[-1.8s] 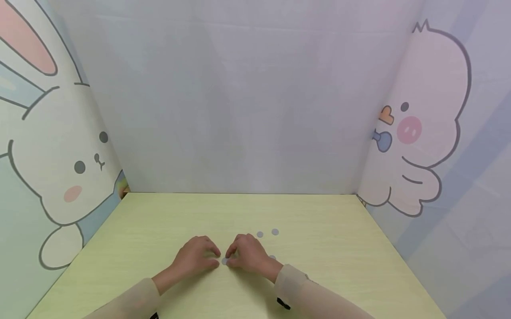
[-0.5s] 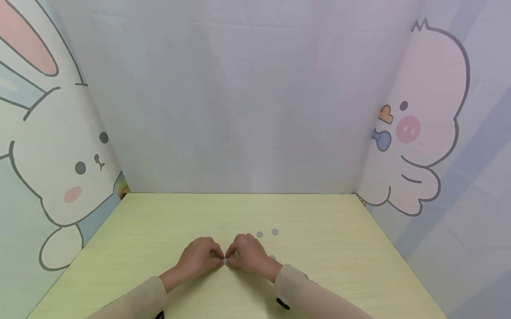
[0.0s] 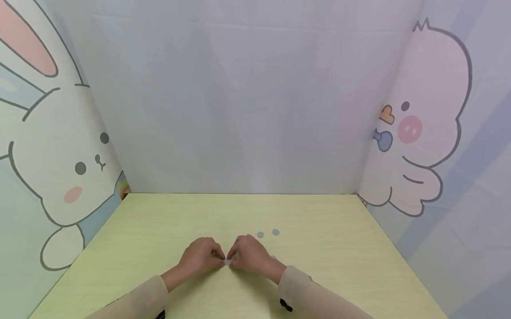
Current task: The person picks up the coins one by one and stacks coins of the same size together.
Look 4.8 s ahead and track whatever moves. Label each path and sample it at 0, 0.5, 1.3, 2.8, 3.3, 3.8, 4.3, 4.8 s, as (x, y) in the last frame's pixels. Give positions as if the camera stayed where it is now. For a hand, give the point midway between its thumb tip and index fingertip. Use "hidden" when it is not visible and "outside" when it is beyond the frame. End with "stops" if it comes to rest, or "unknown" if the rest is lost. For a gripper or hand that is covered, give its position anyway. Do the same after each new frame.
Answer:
right hand: (228, 267) (243, 250) (262, 237) stops

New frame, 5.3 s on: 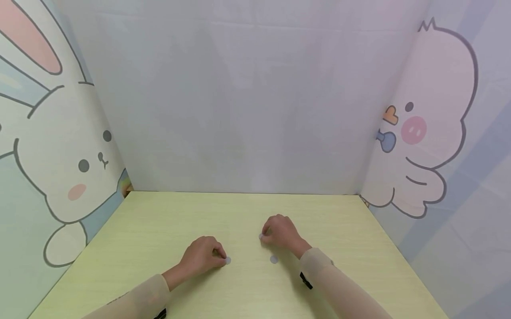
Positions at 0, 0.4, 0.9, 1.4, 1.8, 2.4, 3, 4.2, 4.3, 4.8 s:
small silver coin: (261, 237) (257, 242) (243, 251) (233, 258) (229, 259) stops
right hand: (263, 239) (258, 242) (244, 254) (233, 260) (230, 263) stops

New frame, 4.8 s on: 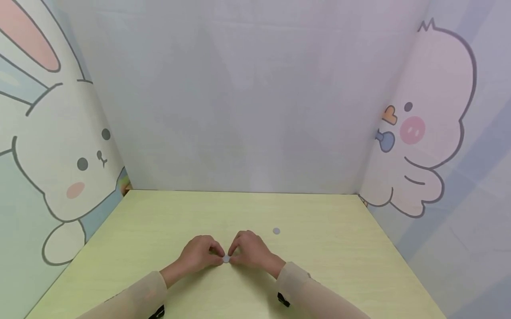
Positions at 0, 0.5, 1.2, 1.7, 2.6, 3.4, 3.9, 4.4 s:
right hand: (228, 263) (228, 264) (227, 264) (228, 263) (228, 262) (256, 245) (267, 247) (274, 253)

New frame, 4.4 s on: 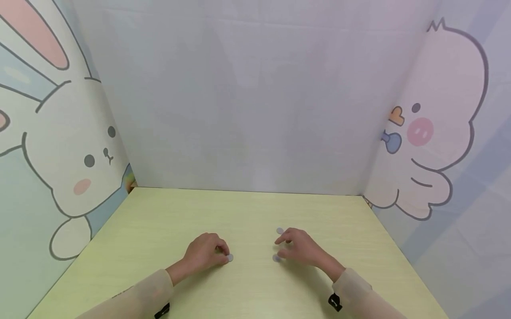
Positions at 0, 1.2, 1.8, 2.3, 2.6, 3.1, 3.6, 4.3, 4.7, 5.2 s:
large silver coin: (276, 258) (275, 258) (269, 257) (262, 256) (259, 256) stops
right hand: (278, 253) (277, 262) (270, 262) (263, 261) (260, 260) stops

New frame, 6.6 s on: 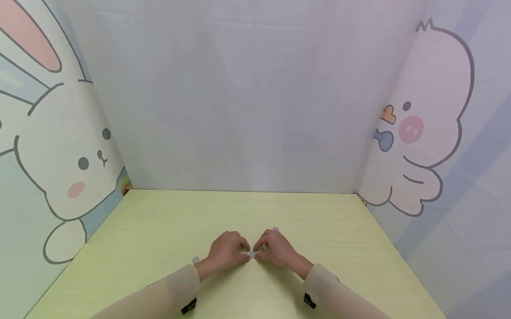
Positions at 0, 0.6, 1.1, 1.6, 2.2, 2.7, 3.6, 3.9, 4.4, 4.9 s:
right hand: (254, 259) (255, 258) (255, 258) (259, 255) (278, 236) stops

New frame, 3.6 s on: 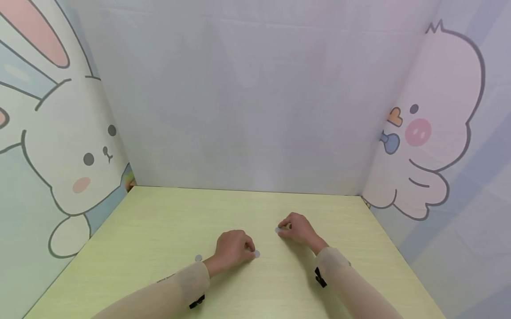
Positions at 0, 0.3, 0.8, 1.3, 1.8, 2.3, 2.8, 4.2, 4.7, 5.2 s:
large silver coin: (278, 229) (278, 230) (277, 230) (277, 231) (277, 231) (277, 231) (278, 232) (268, 245) (262, 249) (259, 252)
right hand: (279, 234) (279, 234) (278, 233) (278, 234) (279, 234) (279, 235) (280, 235) (270, 249) (265, 253) (262, 256)

